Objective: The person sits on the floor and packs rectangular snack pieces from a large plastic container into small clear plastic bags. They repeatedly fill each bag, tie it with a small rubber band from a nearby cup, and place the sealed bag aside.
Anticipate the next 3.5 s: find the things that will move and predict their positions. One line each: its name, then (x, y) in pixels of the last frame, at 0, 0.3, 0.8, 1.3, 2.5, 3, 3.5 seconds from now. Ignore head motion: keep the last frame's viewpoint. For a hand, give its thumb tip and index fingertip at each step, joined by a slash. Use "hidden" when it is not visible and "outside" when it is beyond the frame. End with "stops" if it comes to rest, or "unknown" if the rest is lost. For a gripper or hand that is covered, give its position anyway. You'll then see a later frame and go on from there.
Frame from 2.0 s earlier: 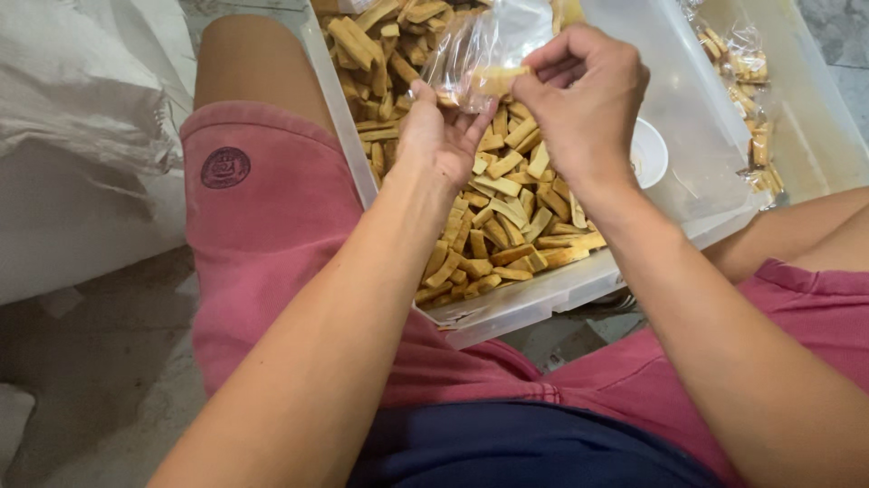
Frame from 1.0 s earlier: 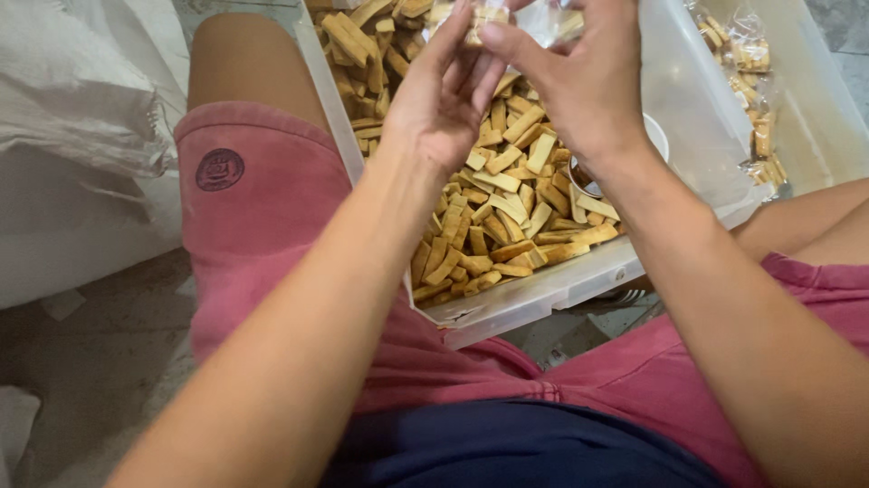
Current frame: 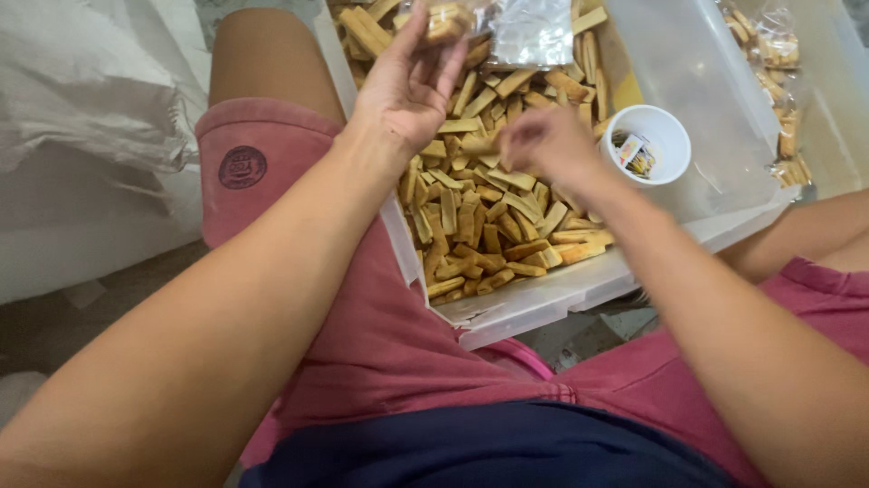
clear plastic snack bag: (451, 19) (469, 16) (514, 18) (510, 31) (457, 24) (481, 24) (451, 21)
left hand: (426, 14)/(436, 24) (452, 11)/(465, 21) (486, 14)/(498, 25) (464, 5)/(485, 9) outside/(445, 10) outside/(464, 13) outside
right hand: (511, 154)/(501, 144) outside unknown

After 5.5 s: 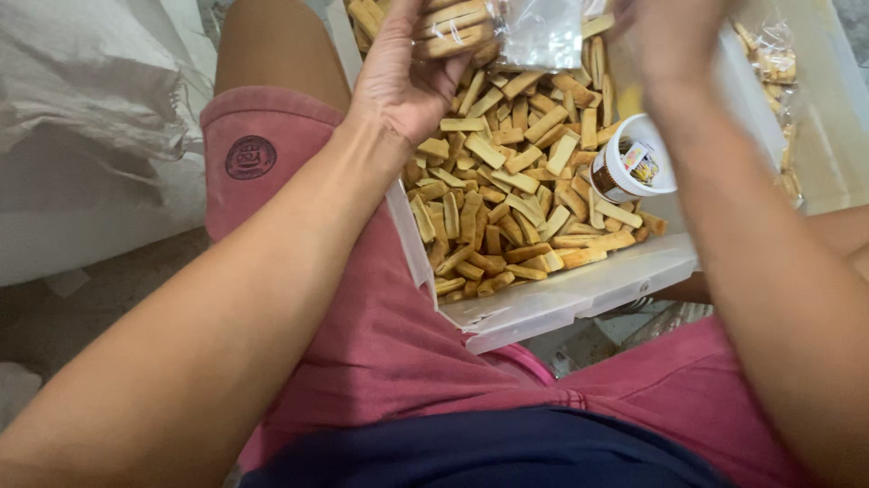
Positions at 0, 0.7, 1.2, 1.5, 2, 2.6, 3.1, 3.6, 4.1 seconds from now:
clear plastic snack bag: (462, 27) (467, 34) (466, 24) (489, 23) (510, 29) (515, 36) (522, 44) (533, 58) (492, 36)
left hand: outside/(439, 1) outside/(456, 4) outside/(450, 1) outside outside/(488, 2) outside/(495, 4) outside/(504, 12) (530, 33)/(532, 46) outside/(479, 1)

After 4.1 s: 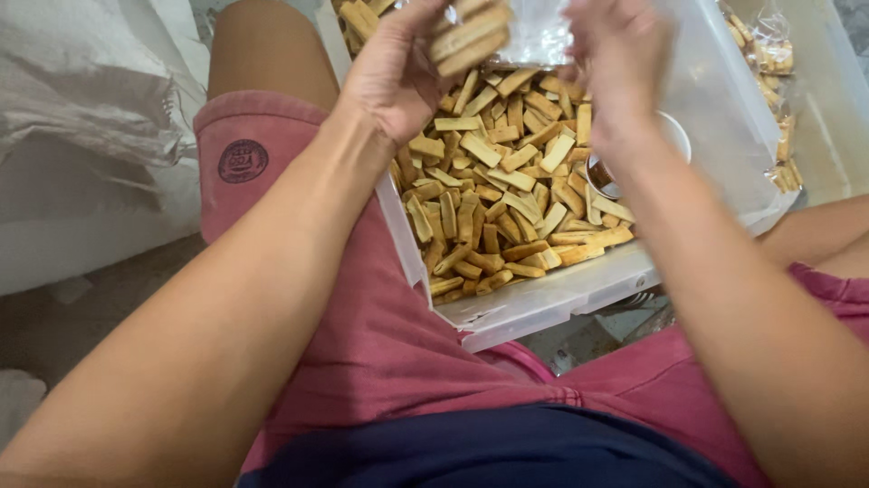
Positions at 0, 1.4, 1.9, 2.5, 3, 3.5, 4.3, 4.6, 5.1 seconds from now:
clear plastic snack bag: (475, 33) (502, 37) (510, 43) (523, 56) (515, 68) (514, 71) (508, 47) stops
small paper label: hidden hidden hidden hidden hidden hidden hidden (645, 135) (662, 69)
rectangular golden snack piece: hidden outside outside (552, 15) hidden hidden hidden hidden hidden
left hand: outside outside/(488, 3) (482, 2)/(507, 14) (502, 14)/(532, 30) (499, 3)/(506, 47) (505, 30)/(519, 65) outside/(502, 23) (464, 6)/(496, 30) (471, 9)/(499, 36)
right hand: (561, 43)/(559, 37) outside (626, 0)/outside (577, 29)/(578, 21) (577, 22)/outside (547, 17)/(519, 5) (641, 173)/(634, 163) (658, 136)/(670, 135) (692, 75)/(688, 70)

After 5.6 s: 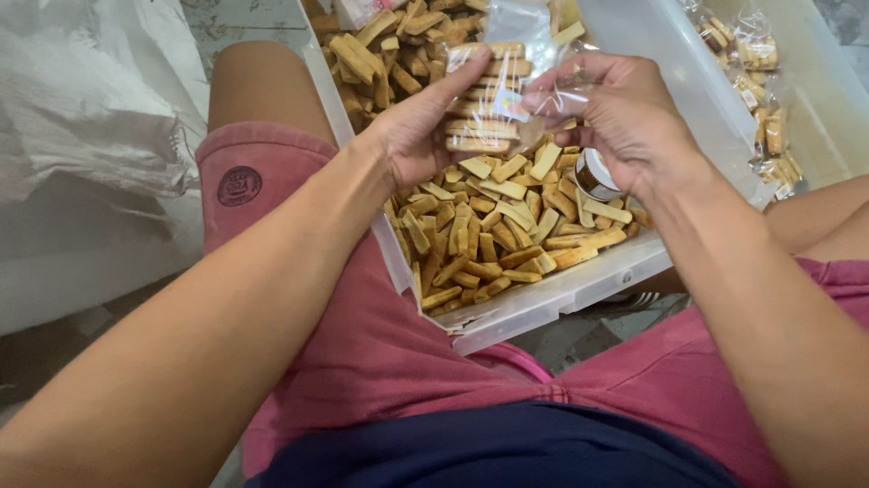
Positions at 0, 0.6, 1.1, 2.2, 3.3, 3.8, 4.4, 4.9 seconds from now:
clear plastic snack bag: (505, 98) (501, 95) (661, 37) hidden hidden hidden hidden hidden
clear plastic snack bag: hidden hidden hidden (526, 30) (531, 120) (553, 94) (522, 78) (459, 37)
left hand: (480, 56)/(504, 82) (485, 80)/(497, 90) (479, 83)/(471, 101) (523, 18)/(515, 8) (543, 43)/(537, 88) (558, 14)/(562, 64) (509, 9)/(514, 66) (430, 14)/(449, 18)
right hand: (534, 92)/(538, 89) (559, 67)/(553, 79) outside/(721, 5) (532, 163)/(526, 160) (582, 101)/(565, 109) (640, 59)/(616, 103) (612, 81)/(587, 121) (509, 84)/(500, 69)

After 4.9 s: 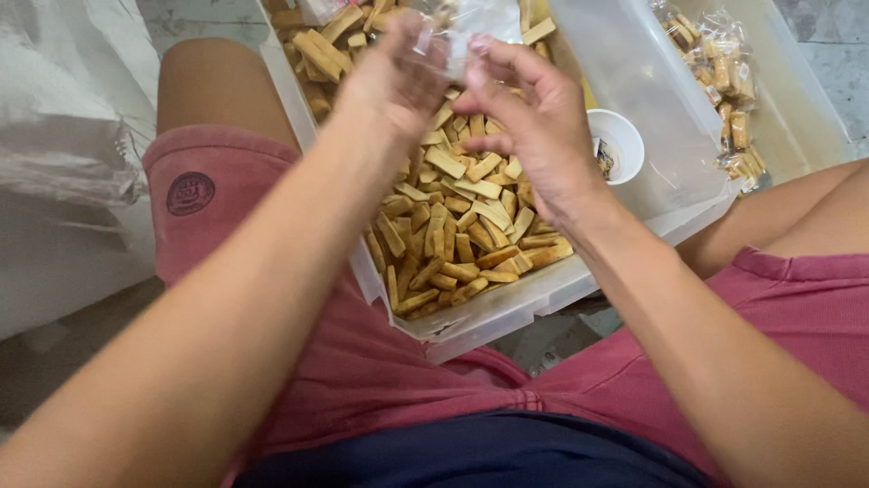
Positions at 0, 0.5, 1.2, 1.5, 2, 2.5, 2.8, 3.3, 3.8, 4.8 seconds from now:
clear plastic snack bag: (432, 41) (405, 89) (439, 90) (442, 88) (402, 80) (397, 83) (412, 84) (467, 74) (476, 52) (414, 48)
rectangular golden snack piece: hidden hidden hidden (429, 125) (398, 121) (395, 124) (406, 123) (454, 115) (457, 86) (414, 82)
rectangular golden snack piece: hidden hidden hidden hidden hidden (499, 258) (502, 194) (458, 99) (458, 71) (412, 68)
left hand: (398, 19)/(418, 23) (377, 102)/(390, 84) (388, 94)/(445, 92) (401, 88)/(445, 90) (379, 106)/(402, 85) (361, 102)/(392, 77) (371, 101)/(405, 76) (425, 85)/(471, 92) (426, 58)/(454, 65) (383, 65)/(404, 74)
right hand: (476, 95)/(468, 78) (433, 240)/(427, 244) (440, 154)/(420, 124) (453, 141)/(441, 114) (482, 274)/(454, 282) (505, 284)/(480, 272) (496, 206)/(477, 190) (467, 124)/(478, 94) (568, 57)/(562, 15) (485, 336)/(466, 317)

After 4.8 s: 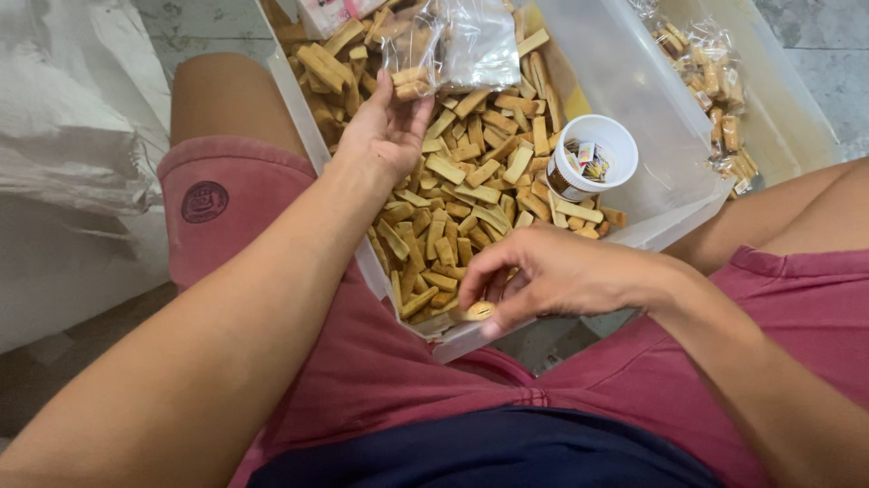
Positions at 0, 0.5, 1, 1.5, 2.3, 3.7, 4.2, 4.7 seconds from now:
clear plastic snack bag: (411, 57) (440, 45) (443, 31) (418, 48) (427, 34) (396, 27) (440, 25) (432, 39)
rectangular golden snack piece: (413, 89) (433, 82) (439, 60) (414, 81) (424, 64) (389, 55) (434, 52) (431, 62)
rectangular golden snack piece: (410, 76) (432, 66) (440, 44) (415, 67) (426, 48) (392, 35) (439, 30) (428, 38)
rectangular golden snack piece: (475, 312) (502, 27) (429, 25) (412, 50) (420, 28) (381, 14) (438, 5) (421, 14)
left hand: (382, 73)/(402, 81) (406, 64)/(426, 71) (417, 32)/(427, 41) (397, 46)/(416, 60) (415, 33)/(424, 42) (366, 17)/(384, 18) (410, 13)/(436, 12) (377, 0)/outside
right hand: (486, 332)/(467, 314) (522, 36)/(537, 14) (566, 23)/(562, 17) (431, 312)/(416, 304) (574, 24)/(585, 12) (561, 45)/(561, 30) unknown

